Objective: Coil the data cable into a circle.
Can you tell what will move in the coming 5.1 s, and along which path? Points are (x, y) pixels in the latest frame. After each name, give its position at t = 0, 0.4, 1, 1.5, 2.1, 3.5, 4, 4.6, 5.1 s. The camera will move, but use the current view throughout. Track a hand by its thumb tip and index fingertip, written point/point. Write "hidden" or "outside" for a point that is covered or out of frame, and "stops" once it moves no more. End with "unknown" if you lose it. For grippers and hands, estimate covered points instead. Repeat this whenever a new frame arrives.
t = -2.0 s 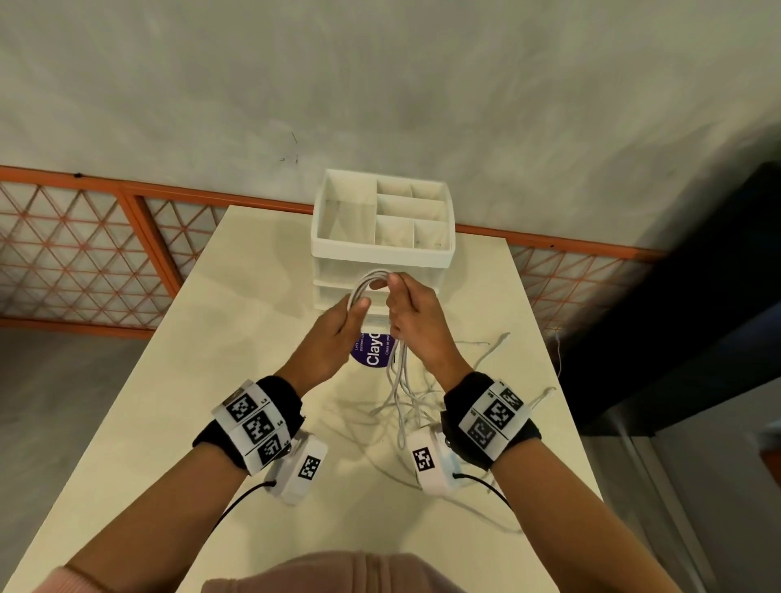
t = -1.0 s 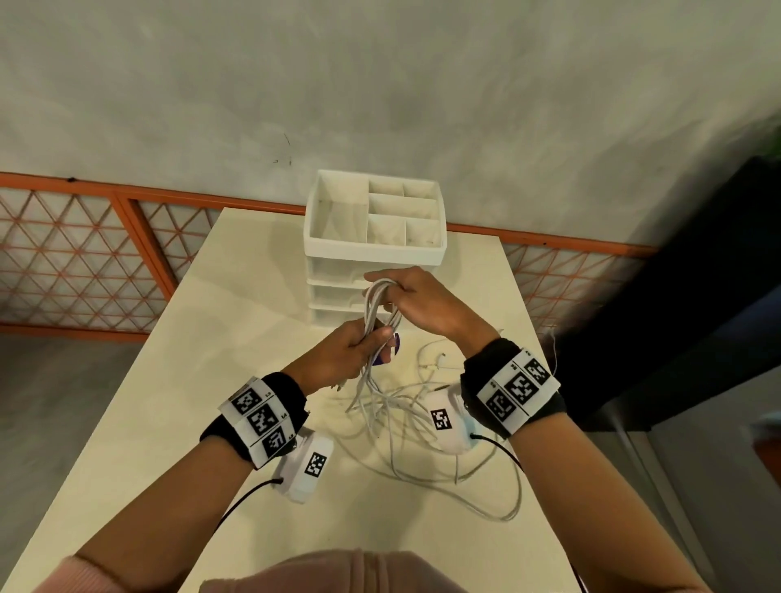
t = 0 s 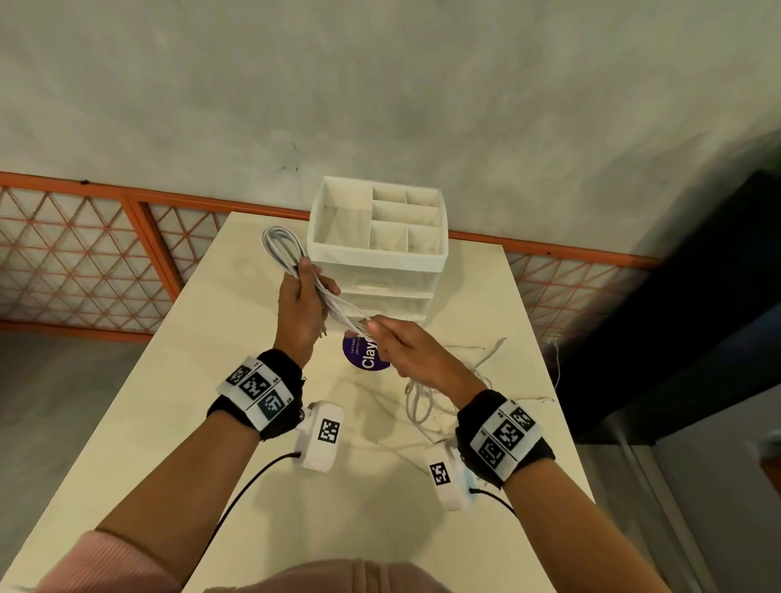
white data cable: (332, 302) (337, 327) (362, 301) (368, 313) (369, 319) (385, 302) (388, 314) (371, 311) (376, 324)
left hand: (304, 257)/(324, 276) (303, 253)/(321, 274) (375, 274)/(372, 307) (386, 289)/(382, 332) (359, 272)/(391, 341) (372, 289)/(370, 330) (399, 293)/(400, 330) (389, 291)/(396, 329) (394, 300)/(401, 334)
right hand: (372, 318)/(352, 335) (365, 365)/(347, 385) (381, 316)/(378, 306) (372, 322)/(392, 287) (403, 289)/(406, 315) (441, 267)/(418, 308) (413, 263)/(396, 253) (402, 254)/(378, 271) (388, 271)/(374, 253)

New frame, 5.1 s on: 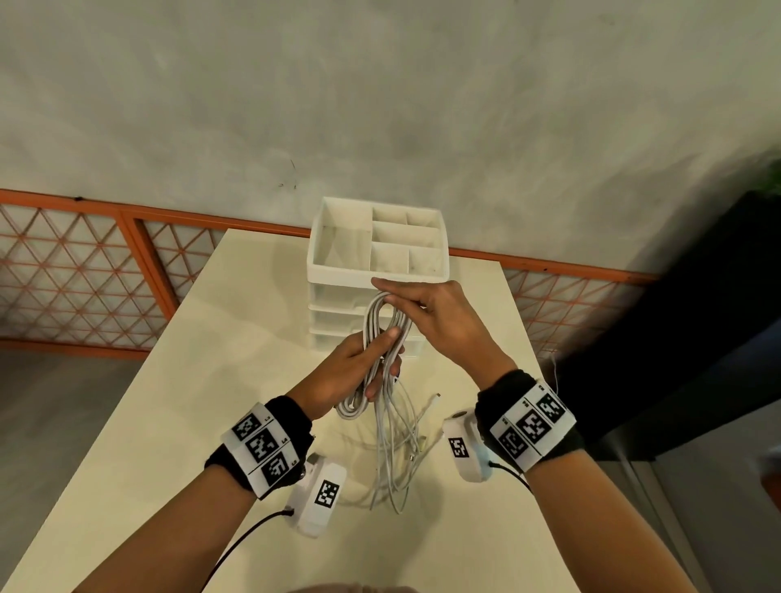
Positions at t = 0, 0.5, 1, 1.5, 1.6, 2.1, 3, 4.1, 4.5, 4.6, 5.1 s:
white data cable: (379, 352) (376, 344) (324, 297) (318, 299) (317, 299) (302, 300) (359, 308) (370, 344) (384, 354) stops
left hand: (397, 328)/(404, 361) (400, 332)/(390, 368) (336, 270)/(350, 301) (328, 273)/(339, 298) (322, 269)/(334, 294) (295, 263)/(312, 282) (374, 278)/(379, 306) (389, 306)/(385, 365) (375, 295)/(401, 371) (415, 322)/(399, 369) (395, 344)/(385, 374)
right hand: (391, 297)/(377, 279) (395, 289)/(386, 260) (366, 333)/(362, 329) (349, 362)/(324, 319) (351, 363)/(327, 309) (350, 363)/(333, 329) (382, 327)/(379, 314) (398, 303)/(417, 328) (380, 292)/(395, 288) (379, 300)/(396, 285) (417, 288)/(427, 306)

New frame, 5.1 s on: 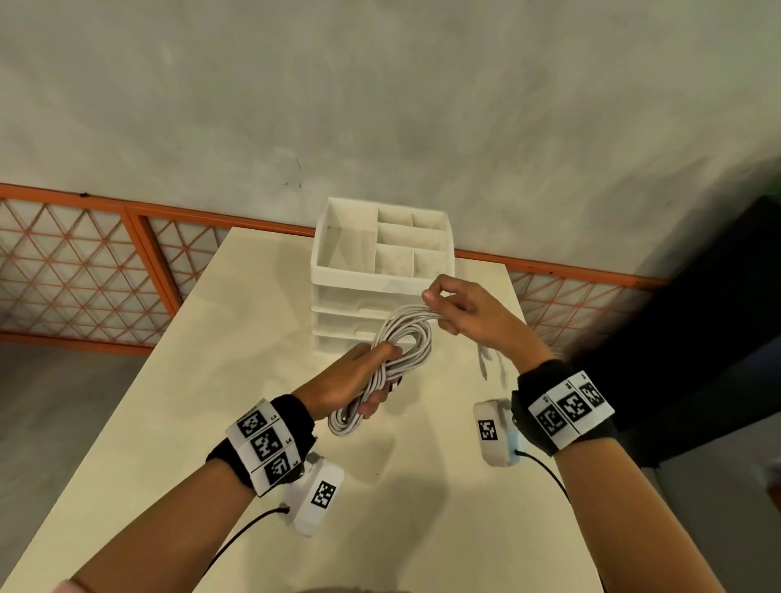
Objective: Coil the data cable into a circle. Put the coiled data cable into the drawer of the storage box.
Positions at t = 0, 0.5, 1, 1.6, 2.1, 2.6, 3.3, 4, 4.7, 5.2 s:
white data cable: (386, 363) (375, 348) (381, 346) (383, 338) (376, 347) (384, 339) (383, 359) (391, 373) (421, 375) (424, 346)
clear plastic drawer: (366, 345) (366, 345) (366, 345) (366, 345) (366, 345) (366, 345) (366, 345) (366, 345) (366, 345) (407, 301)
left hand: (399, 349)/(389, 380) (400, 330)/(397, 352) (403, 325)/(404, 342) (400, 313)/(416, 302) (393, 318)/(412, 335) (397, 315)/(411, 338) (373, 289)/(384, 298) (378, 300)/(370, 330) (359, 309)/(369, 330) (356, 345)/(376, 360)
right hand: (422, 293)/(432, 311) (416, 304)/(408, 279) (406, 309)/(392, 292) (403, 314)/(393, 284) (397, 313)/(400, 303) (362, 376)/(355, 346) (371, 398)/(381, 393) (373, 397)/(378, 375) (407, 382)/(414, 391) (410, 359)/(416, 361)

